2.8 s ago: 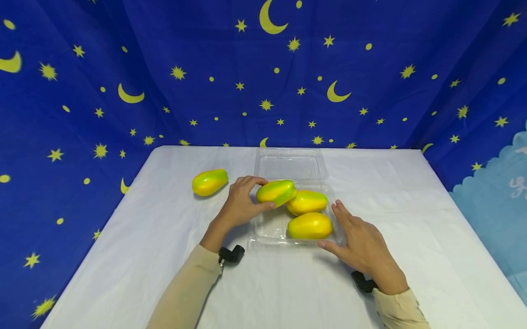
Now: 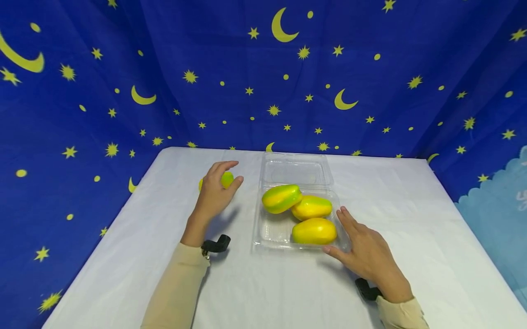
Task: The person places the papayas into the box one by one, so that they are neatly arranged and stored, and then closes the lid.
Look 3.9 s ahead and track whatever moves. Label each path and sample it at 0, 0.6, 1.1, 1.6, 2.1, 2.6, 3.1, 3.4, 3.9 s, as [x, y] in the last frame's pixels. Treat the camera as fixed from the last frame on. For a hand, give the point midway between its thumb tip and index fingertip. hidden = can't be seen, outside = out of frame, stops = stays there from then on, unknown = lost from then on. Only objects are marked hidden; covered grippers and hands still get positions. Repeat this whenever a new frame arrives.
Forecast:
left hand: [238, 170] [223, 170] [219, 175] [216, 175] [216, 178] [215, 178] [214, 177] [214, 173] [213, 168]

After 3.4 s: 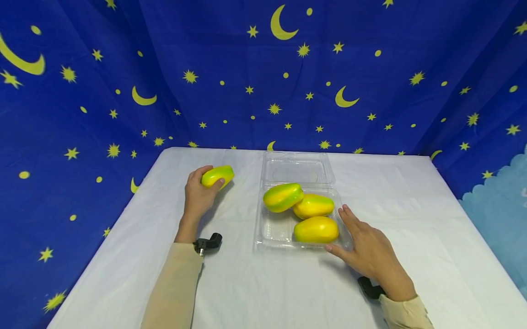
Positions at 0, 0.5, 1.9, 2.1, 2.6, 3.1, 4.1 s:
yellow-green papaya: [217, 177] [216, 172] [233, 166] [238, 169] [256, 186] [273, 200] [283, 216]
left hand: [215, 173] [213, 168] [230, 163] [235, 167] [255, 185] [270, 200] [281, 217]

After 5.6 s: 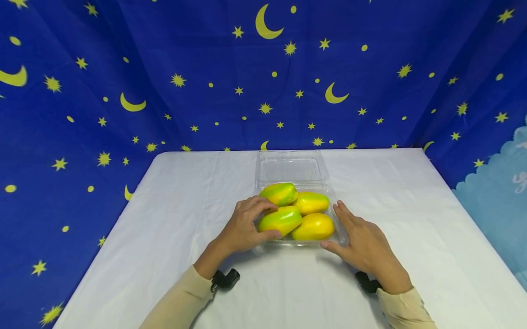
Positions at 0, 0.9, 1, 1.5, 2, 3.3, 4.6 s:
left hand: [277, 223] [274, 215] [274, 212] [272, 195] [260, 175] [256, 183] [255, 175]
right hand: [326, 224] [327, 222] [327, 220] [326, 211] [328, 188] [323, 184] [323, 175]

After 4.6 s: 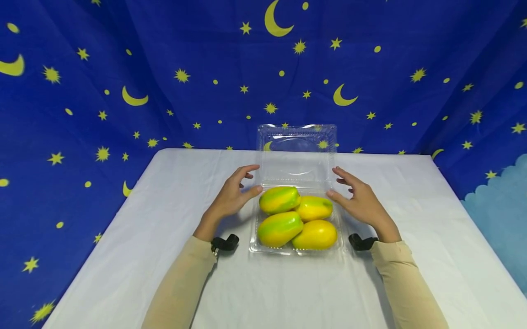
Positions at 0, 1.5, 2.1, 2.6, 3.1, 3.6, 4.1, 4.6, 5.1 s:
clear plastic box with hinged lid: [296, 196] [297, 199] [297, 201] [299, 207] [298, 215] stops
left hand: [258, 177] [250, 171] [249, 169] [249, 177] [250, 196] [249, 212] [248, 219] [249, 218] [248, 223]
right hand: [329, 180] [346, 173] [351, 173] [354, 184] [351, 202] [352, 215] [351, 219] [348, 222] [344, 226]

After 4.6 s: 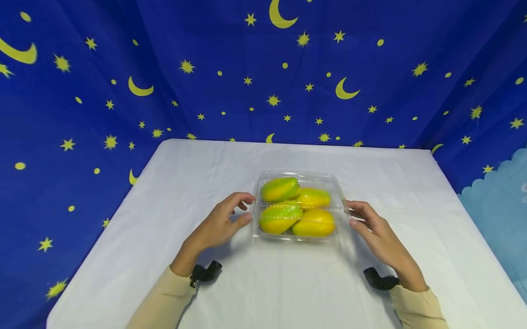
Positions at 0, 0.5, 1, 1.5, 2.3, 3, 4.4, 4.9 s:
left hand: [252, 207] [251, 212] [251, 216] [251, 220] stops
right hand: [346, 212] [343, 216] [339, 221] stops

